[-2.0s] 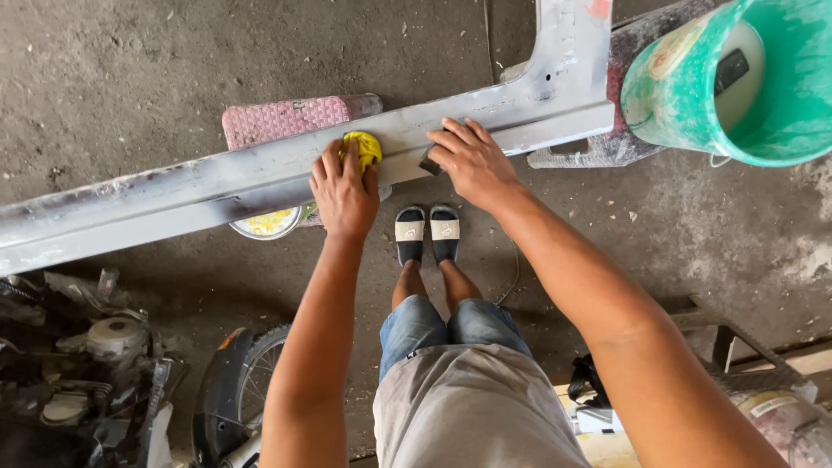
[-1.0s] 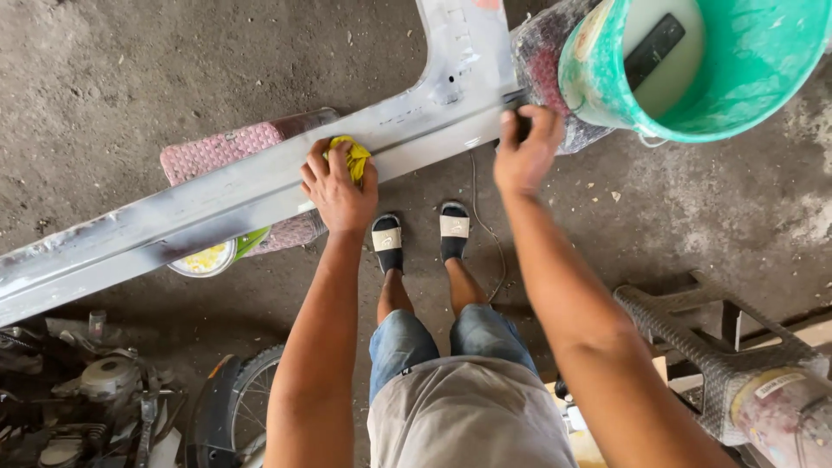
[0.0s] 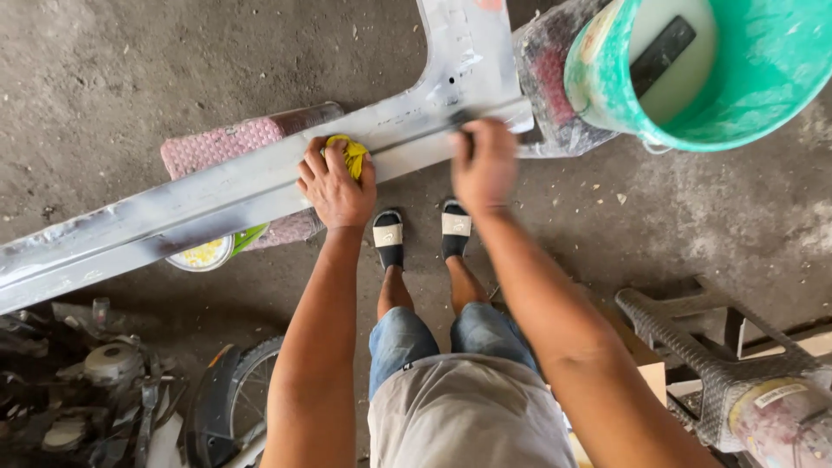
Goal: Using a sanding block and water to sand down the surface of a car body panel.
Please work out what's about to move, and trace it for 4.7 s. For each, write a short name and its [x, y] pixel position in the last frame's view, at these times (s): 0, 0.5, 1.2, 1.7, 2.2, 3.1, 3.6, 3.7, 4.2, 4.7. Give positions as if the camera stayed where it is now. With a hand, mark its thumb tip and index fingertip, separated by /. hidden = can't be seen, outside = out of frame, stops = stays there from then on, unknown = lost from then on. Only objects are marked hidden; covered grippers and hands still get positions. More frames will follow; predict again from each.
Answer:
small black sanding block: [462, 124] [445, 129] [436, 143] [464, 111] [509, 104] [499, 110] [299, 193] [360, 162] [355, 171] [338, 172]
yellow and dark grey rag: [347, 155] [349, 156] [349, 155] [347, 157] [423, 140] [257, 184] stops
left hand: [366, 158]/[341, 141] [368, 163]/[346, 143] [374, 161]/[345, 143] [369, 162]/[342, 143] [438, 158]/[423, 124] [277, 198]/[250, 173] [272, 199]/[247, 172] [275, 200]/[251, 175] [275, 199]/[247, 175] [280, 190]/[246, 174]
right hand: [455, 134]/[467, 130] [440, 139]/[454, 132] [442, 147]/[441, 144] [470, 128]/[473, 120] [510, 119]/[519, 103] [495, 137]/[492, 118] [320, 209]/[302, 202] [369, 177]/[348, 167] [364, 184]/[346, 177] [352, 192]/[337, 180]

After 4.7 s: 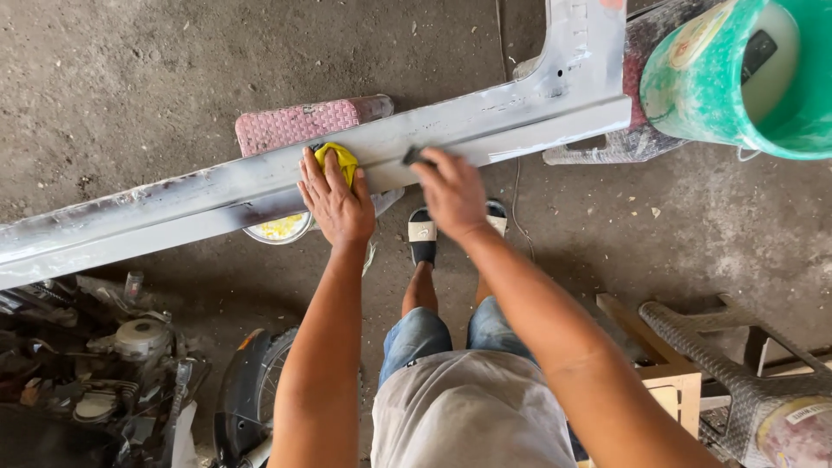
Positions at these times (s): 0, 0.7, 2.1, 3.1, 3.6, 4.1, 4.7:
small black sanding block: [416, 157] [543, 96] [618, 124] [452, 180] [514, 190] [679, 125] outside
yellow and dark grey rag: [335, 161] [336, 164] [588, 125] [431, 165] [499, 169] [725, 140] [795, 59]
left hand: [357, 170]/[325, 150] [367, 170]/[330, 151] [574, 147]/[594, 115] [420, 158]/[427, 140] [506, 186]/[508, 150] [705, 160]/[710, 136] [765, 68]/[726, 68]
right hand: [425, 178]/[415, 165] [521, 119]/[526, 103] [607, 142]/[621, 120] [456, 177]/[449, 159] [521, 190]/[520, 172] [736, 165]/[745, 154] outside

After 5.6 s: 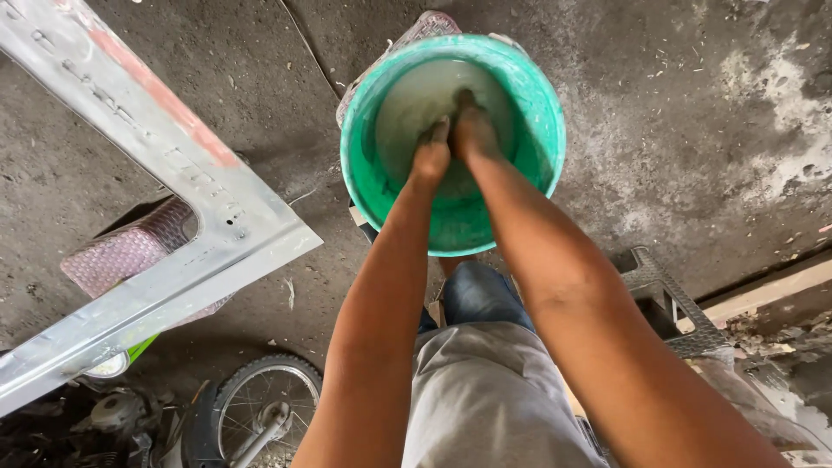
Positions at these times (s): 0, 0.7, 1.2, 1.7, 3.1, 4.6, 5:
small black sanding block: hidden [464, 110] [458, 133] [486, 136] hidden [302, 236] [217, 277]
yellow and dark grey rag: hidden [439, 125] [439, 141] [448, 143] [464, 169] [285, 260] [210, 288]
left hand: [443, 119]/[443, 121] [416, 116]/[436, 117] [412, 121]/[420, 132] [441, 125]/[444, 121] [474, 159]/[470, 154] [270, 269]/[276, 251] [205, 287]/[207, 274]
right hand: [459, 107]/[463, 99] [466, 124]/[469, 92] [457, 150]/[461, 131] [462, 151]/[480, 128] [490, 145]/[490, 139] [312, 237]/[305, 226] [222, 284]/[225, 267]

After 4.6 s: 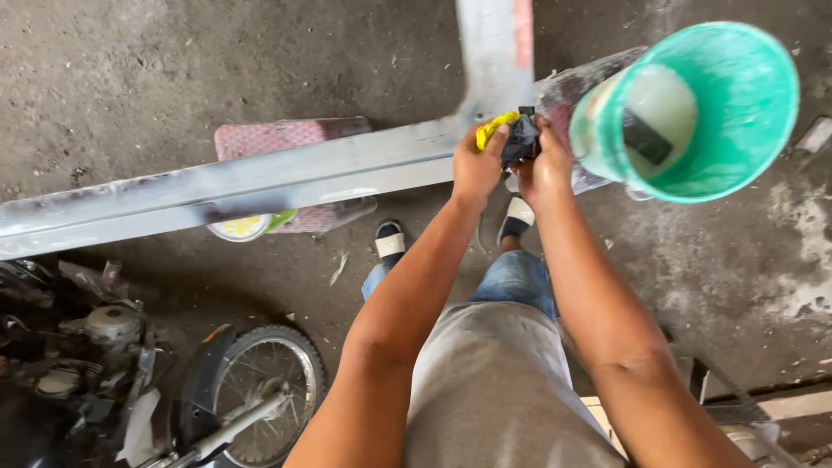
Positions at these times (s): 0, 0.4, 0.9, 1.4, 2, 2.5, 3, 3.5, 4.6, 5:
small black sanding block: [528, 120] [418, 134] [415, 142] [426, 137] [215, 161] [190, 160] [233, 156] [256, 148] [252, 149] [228, 176]
yellow and dark grey rag: [503, 134] [398, 145] [344, 147] [346, 155] [149, 170] [142, 173] stops
left hand: [504, 128]/[503, 121] [398, 141]/[398, 134] [365, 172]/[340, 137] [332, 179]/[345, 161] [154, 190]/[149, 178] [151, 188]/[139, 180] [146, 191]/[134, 183] stops
right hand: [545, 118]/[532, 113] [427, 138]/[424, 131] [414, 156]/[417, 139] [424, 153]/[428, 140] [227, 172]/[218, 168] [207, 166]/[191, 163] [243, 168]/[235, 164] [261, 159]/[254, 152] [268, 162]/[253, 154] [238, 187]/[230, 174]

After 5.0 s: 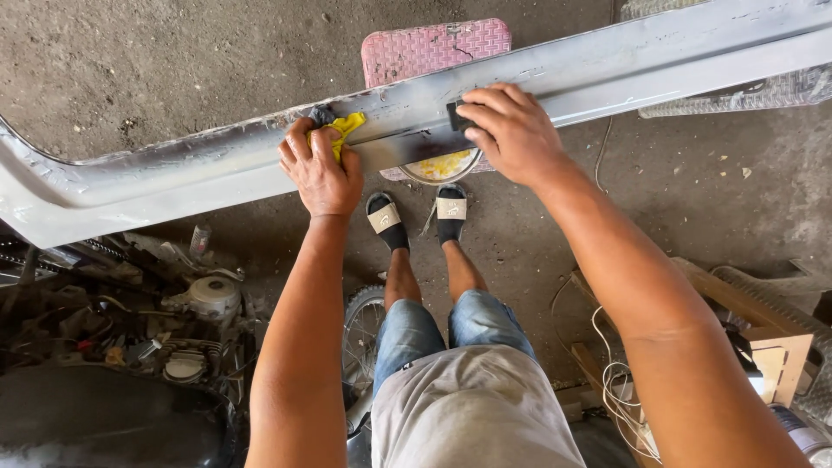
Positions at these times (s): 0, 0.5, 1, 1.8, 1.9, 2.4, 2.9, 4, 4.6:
small black sanding block: [460, 116] [477, 116] [503, 107] [470, 118] [396, 139] [510, 104] [528, 103] [421, 137] [419, 131]
yellow and dark grey rag: [335, 126] [338, 126] [338, 126] [333, 125] [334, 124] [332, 128] [339, 128] [349, 124] [355, 116]
left hand: [345, 152]/[334, 135] [347, 151]/[335, 134] [348, 152]/[335, 135] [344, 151]/[330, 134] [344, 150]/[331, 134] [341, 152]/[331, 136] [351, 155]/[315, 109] [349, 154]/[331, 106] [355, 151]/[339, 100]
right hand: [474, 130]/[465, 112] [488, 119]/[483, 115] [524, 112]/[507, 105] [490, 126]/[472, 113] [418, 144]/[396, 131] [537, 112]/[521, 100] [552, 108]/[539, 98] [451, 127]/[428, 113] [454, 126]/[422, 114]

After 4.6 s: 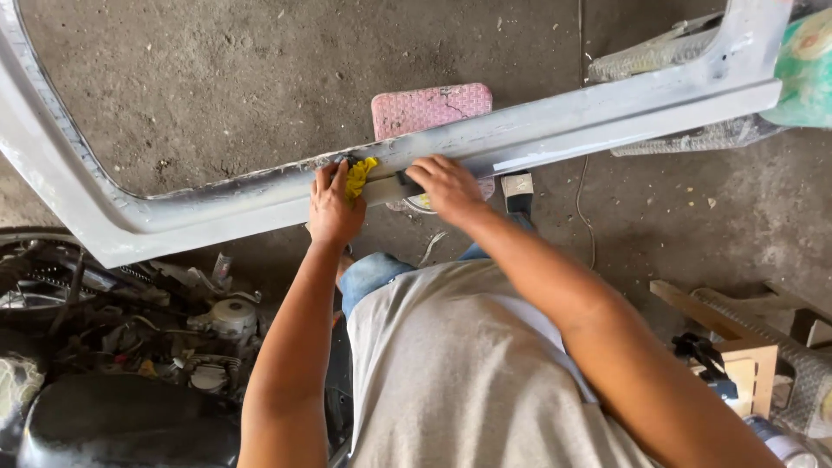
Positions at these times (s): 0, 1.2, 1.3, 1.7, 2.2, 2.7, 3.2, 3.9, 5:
small black sanding block: [408, 182] [422, 178] [402, 186] [493, 156] [512, 146] [391, 164] [461, 131] [472, 131] [398, 189]
right hand: [436, 178]/[410, 168] [440, 178]/[420, 169] [426, 182]/[404, 175] [509, 164]/[497, 152] [532, 154]/[521, 143] [404, 181]/[396, 165] [459, 145]/[462, 132] [470, 146]/[473, 132] [409, 193]/[404, 187]

